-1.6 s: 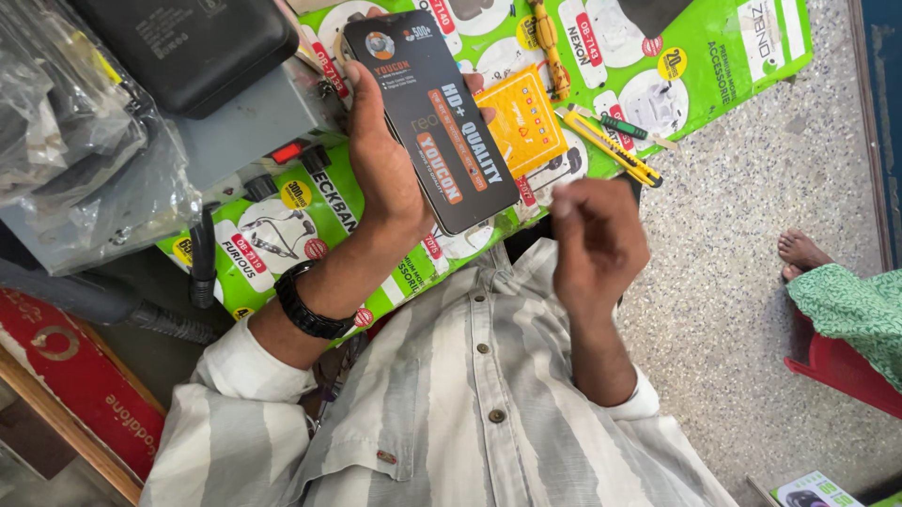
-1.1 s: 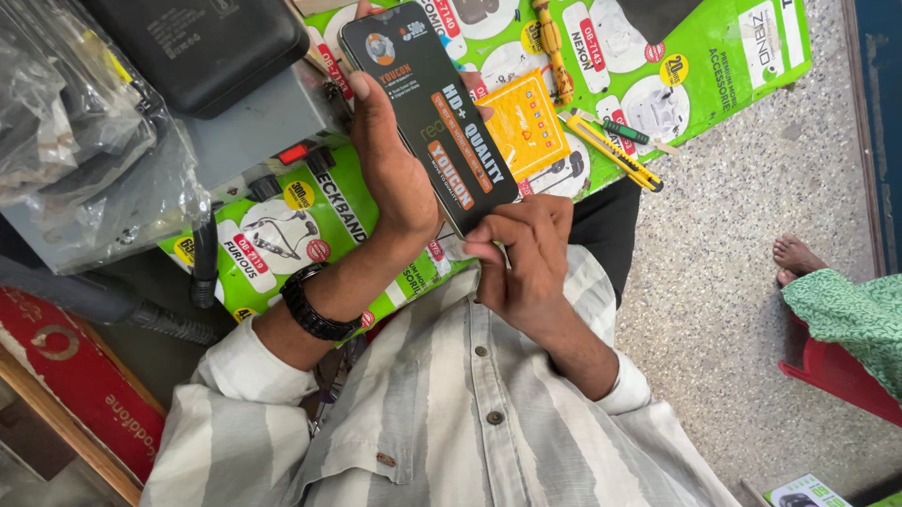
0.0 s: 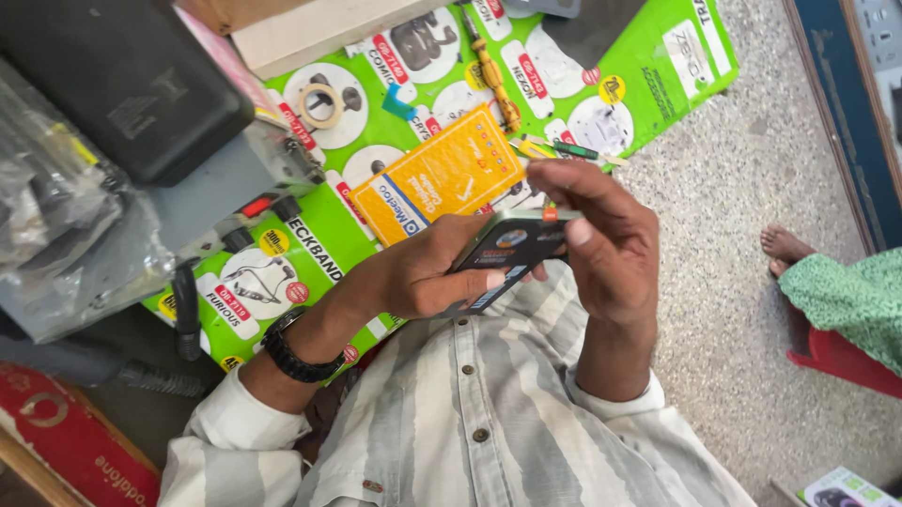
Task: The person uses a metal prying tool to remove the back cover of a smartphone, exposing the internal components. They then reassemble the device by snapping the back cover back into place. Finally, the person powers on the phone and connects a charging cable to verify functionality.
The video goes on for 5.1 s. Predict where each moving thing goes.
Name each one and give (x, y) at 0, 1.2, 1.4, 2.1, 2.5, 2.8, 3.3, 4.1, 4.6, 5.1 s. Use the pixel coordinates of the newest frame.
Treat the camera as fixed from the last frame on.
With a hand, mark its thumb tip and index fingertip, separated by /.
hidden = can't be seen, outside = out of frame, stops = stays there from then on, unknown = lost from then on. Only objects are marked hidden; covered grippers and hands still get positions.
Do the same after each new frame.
smartphone with printed screen protector: (507, 256) (488, 264) (487, 262) (492, 256) (486, 258) (491, 254) (480, 254) (472, 242) (411, 150) (409, 153)
left hand: (493, 279)/(531, 267) (484, 284)/(513, 288) (488, 280)/(511, 281) (488, 275)/(540, 195) (487, 274)/(540, 184) (485, 269)/(539, 183) (488, 264)/(534, 182) (478, 225)/(514, 153) (329, 95)/(440, 83) (331, 90)/(426, 76)
right hand: (578, 226)/(557, 175) (549, 227)/(518, 217) (535, 199)/(522, 225) (604, 219)/(567, 194) (568, 212)/(553, 213) (625, 185)/(563, 189) (530, 205)/(541, 187) (550, 158)/(554, 164) (471, 218)/(505, 109) (426, 253)/(493, 135)

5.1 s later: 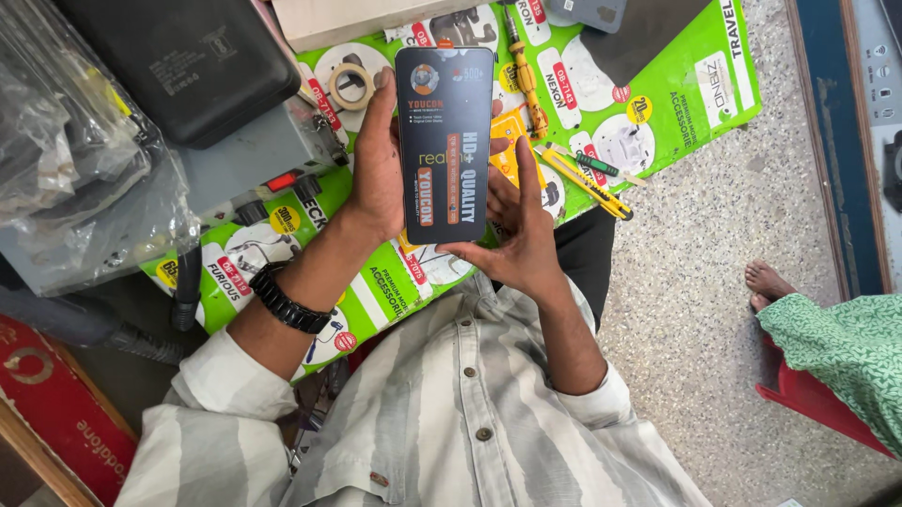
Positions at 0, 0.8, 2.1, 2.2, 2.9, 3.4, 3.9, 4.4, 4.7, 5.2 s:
smartphone with printed screen protector: (444, 145) (434, 136) (448, 148) (446, 146) (434, 136) (434, 137) (436, 139) (440, 141) (438, 145) (456, 173)
left hand: (380, 71)/(472, 72) (358, 87)/(456, 71) (380, 85)/(475, 79) (376, 82)/(470, 74) (357, 82)/(459, 67) (355, 82)/(458, 67) (357, 83)/(460, 70) (364, 84)/(464, 71) (359, 86)/(461, 72) (395, 112)/(493, 103)
right hand: (444, 247)/(526, 139) (462, 209)/(470, 193) (557, 184)/(550, 151) (551, 179)/(547, 165) (499, 227)/(485, 203) (495, 229)/(481, 204) (475, 231)/(479, 195) (436, 239)/(449, 190) (451, 240)/(471, 196) (334, 445)/(316, 432)

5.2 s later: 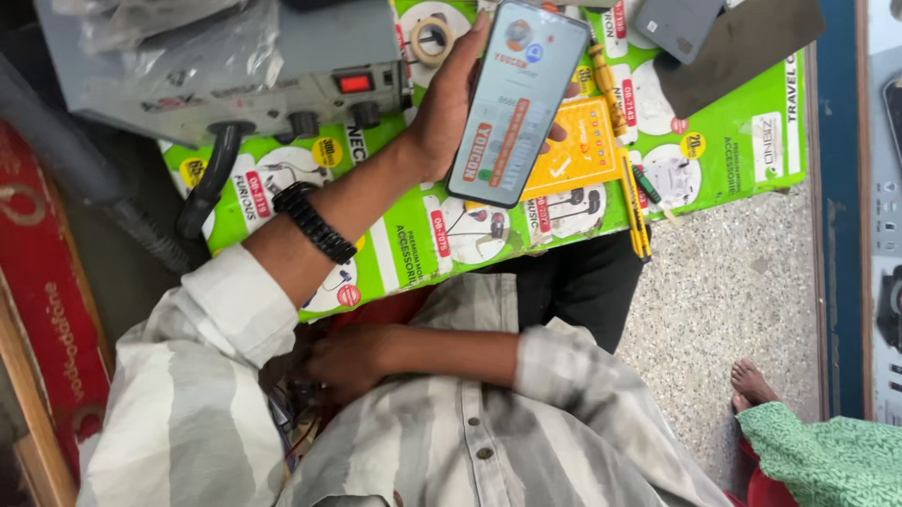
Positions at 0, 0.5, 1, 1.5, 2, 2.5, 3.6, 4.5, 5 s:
smartphone with printed screen protector: (517, 103) (492, 96) (504, 91) (491, 81) (494, 78) (495, 82) (477, 73) (478, 71) (493, 73)
red charging cable with white plug: hidden hidden hidden hidden hidden hidden (562, 239) (504, 200) (507, 198)
left hand: (476, 17)/(566, 38) (449, 3)/(537, 36) (459, 3)/(547, 27) outside/(536, 18) outside/(532, 3) outside/(535, 11) outside/(514, 0) outside/(512, 7) (438, 14)/(544, 35)
right hand: (318, 403)/(300, 387) (509, 233)/(514, 223) (588, 124)/(606, 110) (595, 126)/(612, 112) (617, 130)/(630, 116) (624, 129)/(635, 114) (585, 232)/(584, 210) (506, 209)/(501, 188) (508, 202)/(500, 199)

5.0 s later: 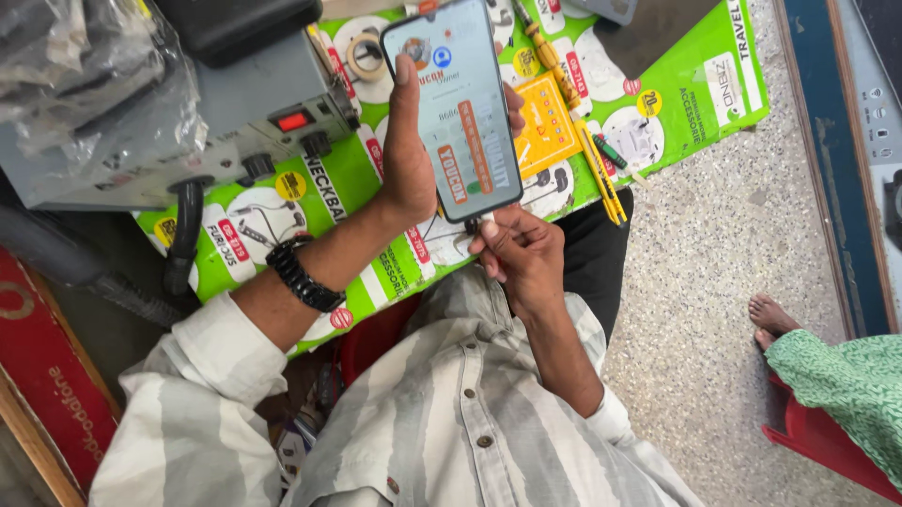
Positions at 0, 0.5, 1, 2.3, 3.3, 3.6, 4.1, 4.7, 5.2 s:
smartphone with printed screen protector: (454, 110) (470, 117) (476, 126) (467, 130) (474, 134) (474, 134) (469, 130) (461, 140) (455, 131)
red charging cable with white plug: (488, 221) (483, 228) (481, 235) (482, 255) (485, 256) (484, 256) (484, 255) (482, 252) (476, 248)
left hand: (393, 65)/(500, 70) (390, 67)/(520, 76) (399, 70)/(523, 88) (385, 43)/(519, 62) (395, 46)/(521, 79) (395, 46)/(522, 80) (384, 39)/(510, 72) (377, 30)/(496, 83) (369, 22)/(490, 71)
right hand: (490, 225)/(482, 222) (481, 230)/(476, 232) (478, 240)/(472, 238) (520, 226)/(479, 242) (503, 230)/(476, 240) (503, 234)/(476, 239) (495, 242)/(476, 237) (492, 251)/(477, 247) (552, 223)/(523, 224)

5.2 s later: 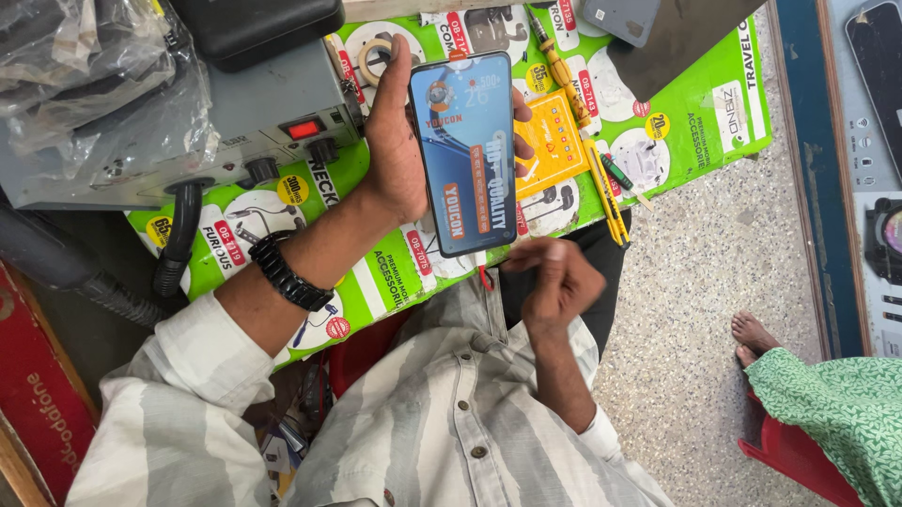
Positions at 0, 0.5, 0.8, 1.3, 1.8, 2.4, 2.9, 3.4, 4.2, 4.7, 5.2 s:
smartphone with printed screen protector: (468, 154) (466, 162) (468, 157) (468, 158) (469, 156) (458, 139) stops
red charging cable with white plug: (483, 270) (473, 277) (474, 272) (475, 272) (474, 270) (491, 259) (493, 263) (491, 251) (492, 249) (495, 252) (495, 257)
left hand: (389, 42)/(506, 95) (399, 52)/(504, 86) (398, 51)/(508, 89) (396, 51)/(509, 87) (397, 51)/(510, 91) (362, 45)/(493, 73) (366, 42)/(495, 73) (368, 45)/(501, 79) (366, 51)/(499, 80) (366, 49)/(496, 71) (367, 48)/(495, 67)
right hand: (556, 245)/(527, 243) (523, 185)/(514, 150) (554, 174)/(544, 142) (541, 172)/(531, 136) (562, 177)/(547, 136) (565, 225)/(567, 201) (536, 261)/(538, 240) (488, 260)/(503, 242) (483, 252)/(502, 241) (497, 257)/(527, 232) (513, 255)/(518, 243)

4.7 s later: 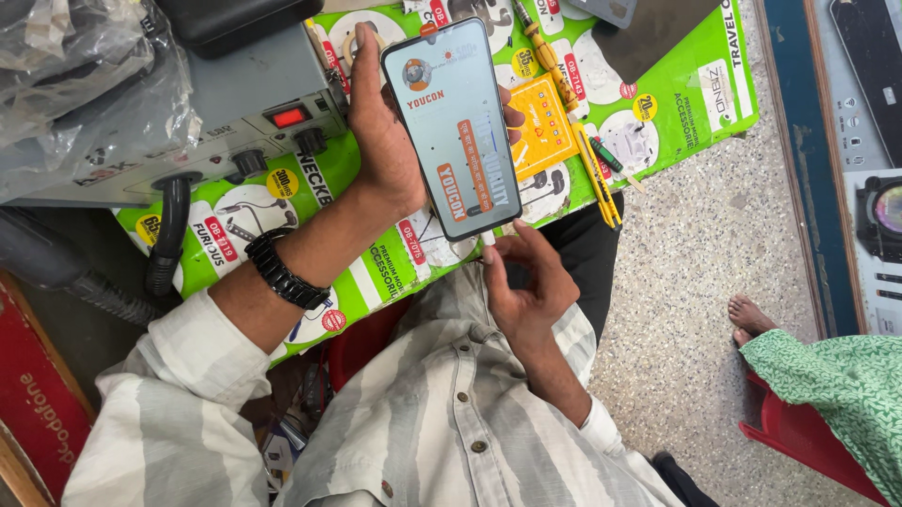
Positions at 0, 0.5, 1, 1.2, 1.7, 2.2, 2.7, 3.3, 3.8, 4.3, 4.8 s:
smartphone with printed screen protector: (454, 130) (452, 127) (462, 139) (470, 149) (464, 140) (468, 140) (466, 138) (463, 123) (457, 110) stops
left hand: (350, 33)/(485, 54) (351, 32)/(484, 49) (378, 38)/(499, 81) (393, 44)/(511, 95) (380, 31)/(503, 85) (384, 31)/(506, 81) (382, 28)/(502, 76) (383, 18)/(494, 58) (373, 7)/(491, 45) (374, 4)/(487, 44) outside/(486, 40)
right hand: (491, 246)/(521, 219) (508, 244)/(513, 231) (493, 255)/(515, 240) (483, 252)/(521, 196) (476, 254)/(501, 216) (483, 249)/(498, 227) (499, 244)/(546, 226) (446, 206)/(475, 155) (448, 204)/(472, 152) (445, 199)/(471, 145) (452, 191)/(474, 140)

